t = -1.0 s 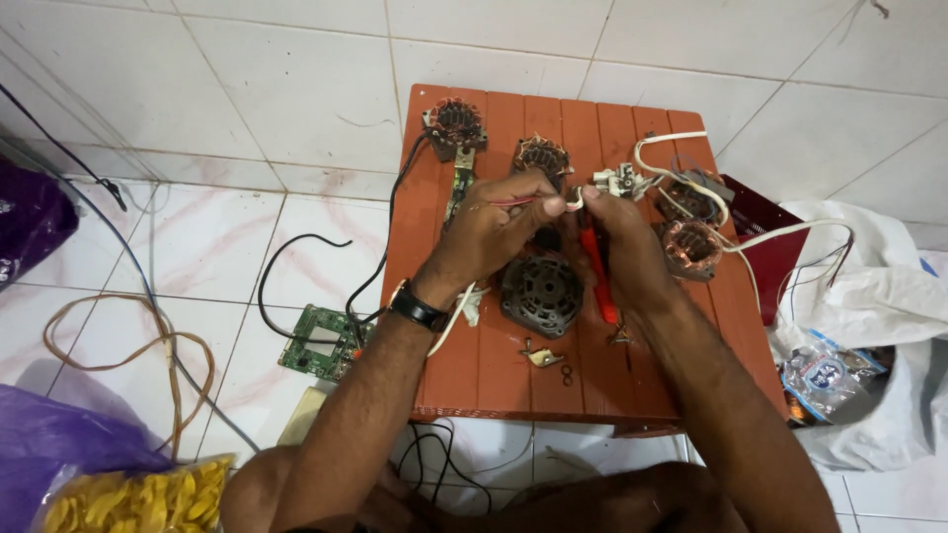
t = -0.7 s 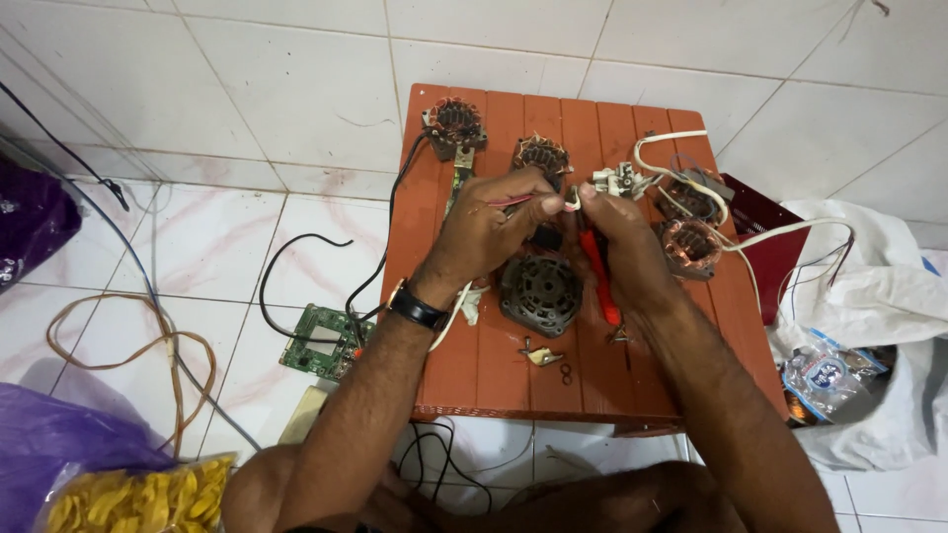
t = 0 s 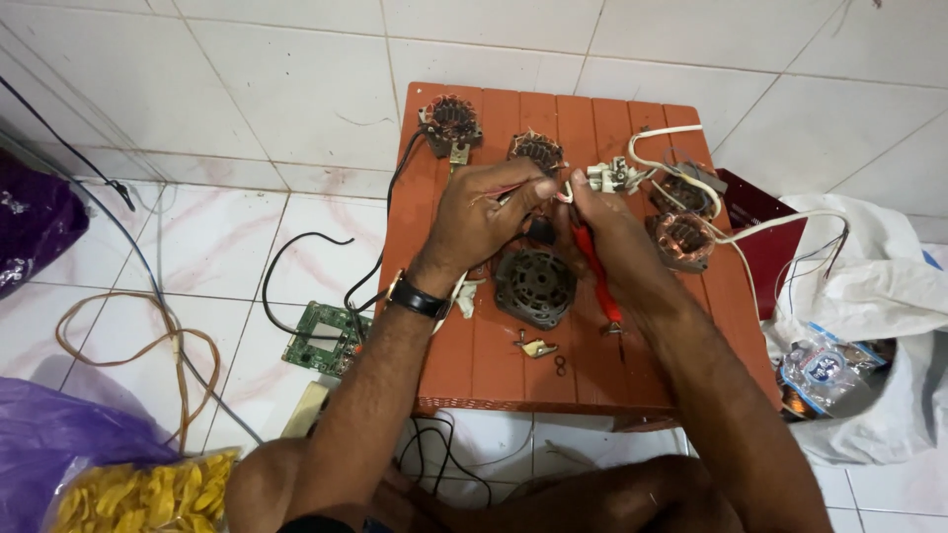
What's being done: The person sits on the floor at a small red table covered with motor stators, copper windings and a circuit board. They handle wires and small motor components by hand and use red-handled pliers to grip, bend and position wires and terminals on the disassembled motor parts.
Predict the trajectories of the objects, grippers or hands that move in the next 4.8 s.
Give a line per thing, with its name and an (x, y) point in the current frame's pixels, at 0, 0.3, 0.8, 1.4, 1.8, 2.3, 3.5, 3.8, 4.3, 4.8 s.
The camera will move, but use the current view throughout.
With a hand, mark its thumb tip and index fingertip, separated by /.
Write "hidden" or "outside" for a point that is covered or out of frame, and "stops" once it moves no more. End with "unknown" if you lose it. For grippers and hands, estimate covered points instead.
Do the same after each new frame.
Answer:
red-handled pliers: (594, 264) (633, 262) (583, 242) (585, 247) (591, 245) (590, 244) (608, 290) stops
white cable with thin red inner wires: (515, 207) (455, 192) (527, 199) (527, 210) (527, 213) (508, 213) (524, 201) (529, 198) (540, 173) (543, 182)
left hand: (552, 177)/(546, 206) (480, 135)/(490, 143) (548, 164)/(548, 205) (555, 171)/(546, 219) (554, 177)/(543, 223) (556, 180)/(553, 213) (554, 207)/(566, 175) (558, 211)/(562, 173) (549, 176)/(552, 184) (547, 172)/(555, 198)
right hand: (583, 169)/(563, 237) (678, 160)/(609, 246) (598, 170)/(561, 211) (599, 175)/(566, 212) (595, 171)/(573, 222) (584, 196)/(582, 272) (552, 230)/(582, 194) (562, 178)/(559, 170) (570, 171)/(575, 151) (586, 157)/(581, 162)

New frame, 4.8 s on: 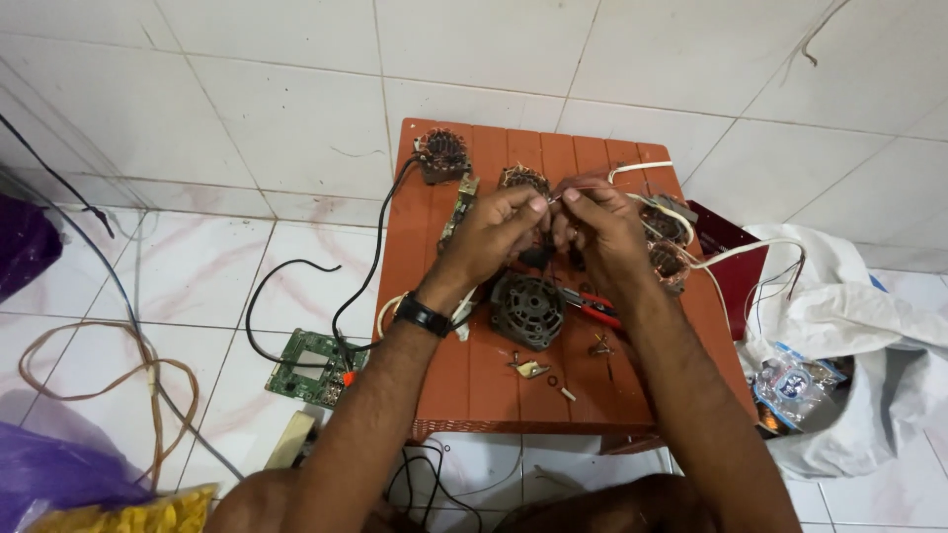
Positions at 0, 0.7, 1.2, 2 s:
right hand: (571, 189)/(566, 192) (581, 193)/(577, 194) (575, 197)/(568, 190) (584, 202)/(598, 201)

